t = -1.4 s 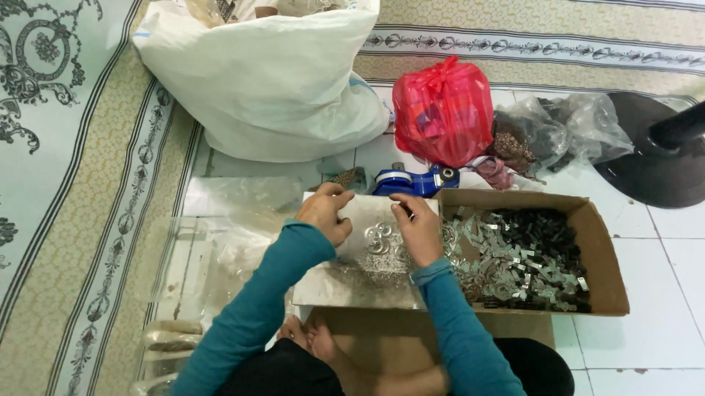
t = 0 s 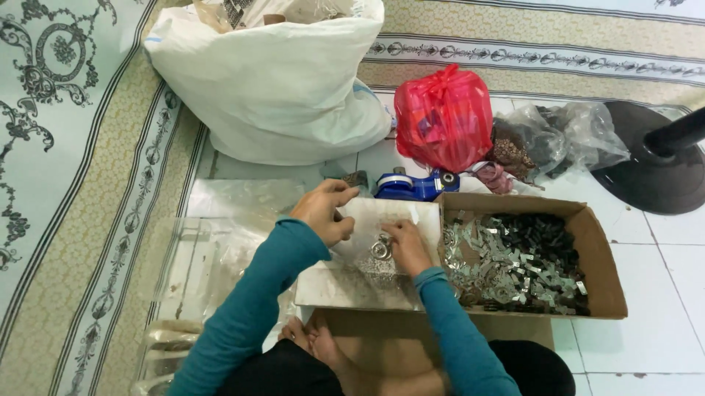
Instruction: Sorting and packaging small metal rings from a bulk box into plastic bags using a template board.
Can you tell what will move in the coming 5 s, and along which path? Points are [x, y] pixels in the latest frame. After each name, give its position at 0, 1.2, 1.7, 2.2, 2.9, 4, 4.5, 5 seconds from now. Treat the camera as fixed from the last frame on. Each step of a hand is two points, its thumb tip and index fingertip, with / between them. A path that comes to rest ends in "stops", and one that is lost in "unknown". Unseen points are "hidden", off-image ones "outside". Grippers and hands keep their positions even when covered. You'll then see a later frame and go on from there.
small clear plastic bag: [361, 233] [368, 231] [375, 237] [376, 230] [379, 233] [372, 225] [369, 217] [367, 216]
silver metal ring: [380, 251] [380, 251] [380, 251] [380, 251] [380, 251] [396, 245] hidden hidden
silver metal ring: hidden hidden hidden [407, 255] [419, 234] hidden hidden hidden
left hand: [347, 216]/[355, 188] [353, 218]/[362, 192] [365, 226]/[370, 203] [361, 214]/[365, 190] [366, 219]/[371, 196] [360, 211]/[361, 185] [356, 204]/[357, 180] [357, 190]/[351, 157]
right hand: [394, 241]/[380, 229] [389, 234]/[392, 224] [408, 246]/[414, 243] [409, 218]/[412, 212] [421, 237]/[428, 229] [397, 246]/[402, 238] [378, 199]/[385, 183] [366, 219]/[371, 217]

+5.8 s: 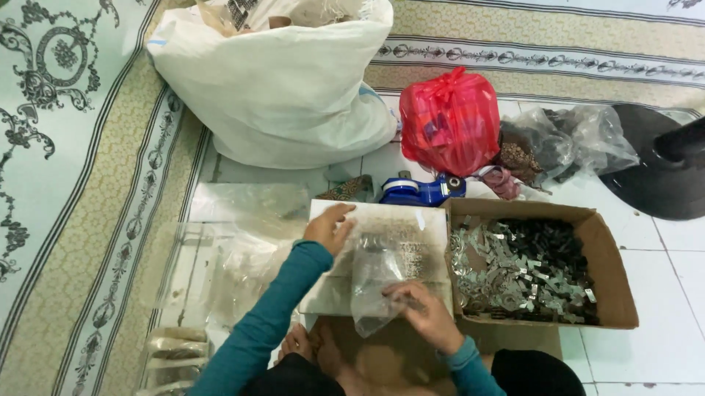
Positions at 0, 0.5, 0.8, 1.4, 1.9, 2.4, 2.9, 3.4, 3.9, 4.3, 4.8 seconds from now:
small clear plastic bag: [377, 286] [376, 289] [378, 279] [374, 267] [373, 258] [373, 265] [374, 262] stops
left hand: [352, 221]/[353, 206] [391, 295]/[398, 259] [386, 291]/[393, 269] [366, 304]/[367, 279] [366, 285]/[363, 282] [356, 271]/[361, 264] [364, 283]/[364, 279] [363, 281]/[361, 272] [362, 260]/[367, 258] [372, 274]/[376, 264] [361, 279]/[376, 267]
right hand: [394, 304]/[391, 302] [393, 325]/[391, 322] [398, 314]/[395, 310] [387, 267]/[394, 251] [377, 291]/[382, 279] [390, 278]/[391, 266] [388, 287]/[390, 284] [386, 283]/[388, 272] [389, 266]/[389, 260] [399, 254]/[396, 251] [437, 181]/[435, 179]

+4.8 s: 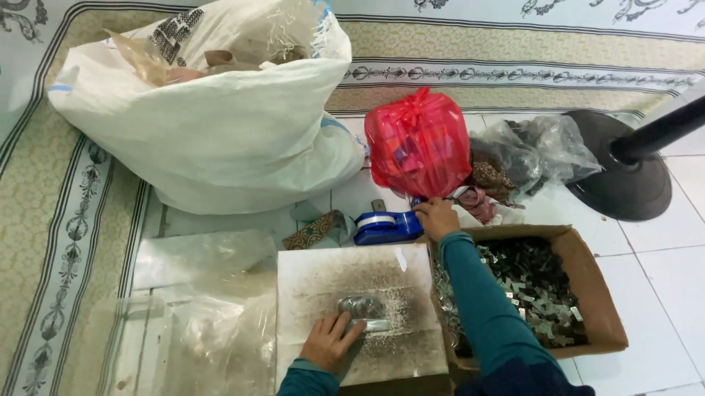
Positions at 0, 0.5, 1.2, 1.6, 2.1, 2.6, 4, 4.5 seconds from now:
small clear plastic bag: [362, 312] [363, 313] [363, 312] [364, 313] [363, 319] [347, 331] outside outside
strip of clear tape: hidden [412, 219] hidden hidden [385, 272] [352, 306] hidden hidden
left hand: [347, 335]/[362, 322] [356, 340]/[361, 325] [352, 338]/[361, 323] [354, 339]/[362, 322] [356, 325]/[361, 321] [353, 329]/[357, 325] outside outside
right hand: [416, 212]/[414, 209] [413, 220]/[415, 219] [435, 215]/[435, 199] [434, 210]/[439, 193] [390, 298]/[375, 262] [376, 318]/[345, 287] outside outside

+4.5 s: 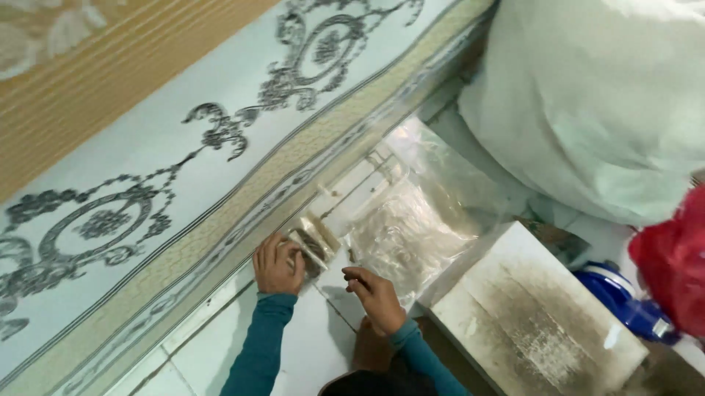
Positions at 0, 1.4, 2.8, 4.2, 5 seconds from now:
small clear plastic bag: [293, 259] hidden [300, 379] hidden hidden
patterned green and brown cloth: [554, 240] [594, 245] [652, 381] outside [575, 219]
left hand: [298, 252]/[296, 248] [598, 258]/[597, 259] [625, 338]/[603, 297] outside [553, 210]/[554, 199]
right hand: [353, 281]/[346, 270] [598, 335]/[601, 319] outside outside [595, 242]/[594, 230]

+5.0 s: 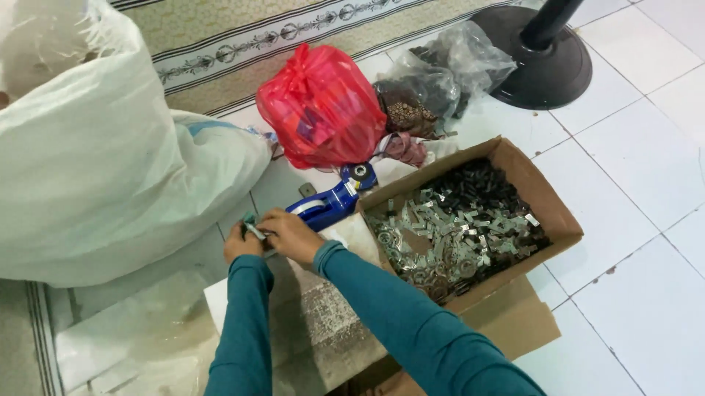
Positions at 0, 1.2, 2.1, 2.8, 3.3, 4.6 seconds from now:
patterned green and brown cloth: [253, 228] [269, 230] stops
silver metal ring: hidden hidden hidden [394, 241] [321, 281] [321, 281]
left hand: [249, 229]/[241, 221] [401, 220]/[402, 213] [397, 238]/[399, 234] [386, 241]/[390, 226] [360, 241]/[366, 229] [370, 251]/[370, 232]
right hand: [269, 235]/[257, 231] [415, 214]/[412, 205] [408, 236]/[402, 230] [395, 231]/[391, 226] [401, 211]/[397, 203] [400, 221]/[398, 214]

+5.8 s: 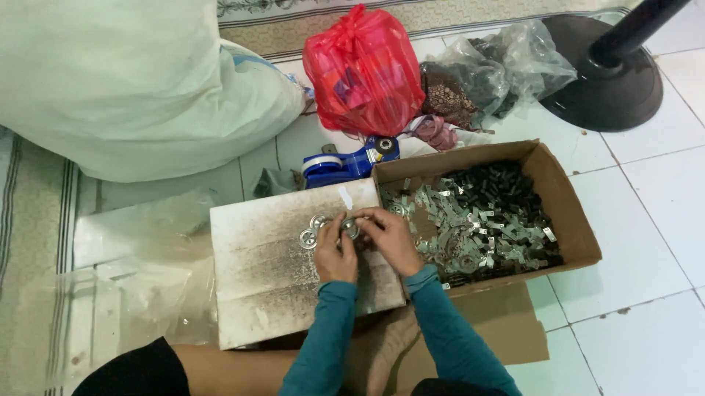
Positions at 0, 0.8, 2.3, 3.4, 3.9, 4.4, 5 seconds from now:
silver metal ring: [349, 229] [322, 238] stops
silver metal ring: hidden hidden hidden hidden [401, 218] [332, 234] [333, 237]
left hand: [345, 233]/[344, 213] [403, 217]/[403, 211] [407, 222]/[406, 197] [404, 220]/[410, 204] [401, 225]/[401, 208] [326, 232]/[321, 214] [401, 233]/[403, 223]
right hand: [355, 221]/[352, 213] [406, 206]/[404, 199] [417, 206]/[413, 198] [401, 217]/[407, 205] [404, 221]/[404, 216] [379, 215]/[380, 209] [418, 243]/[418, 240]

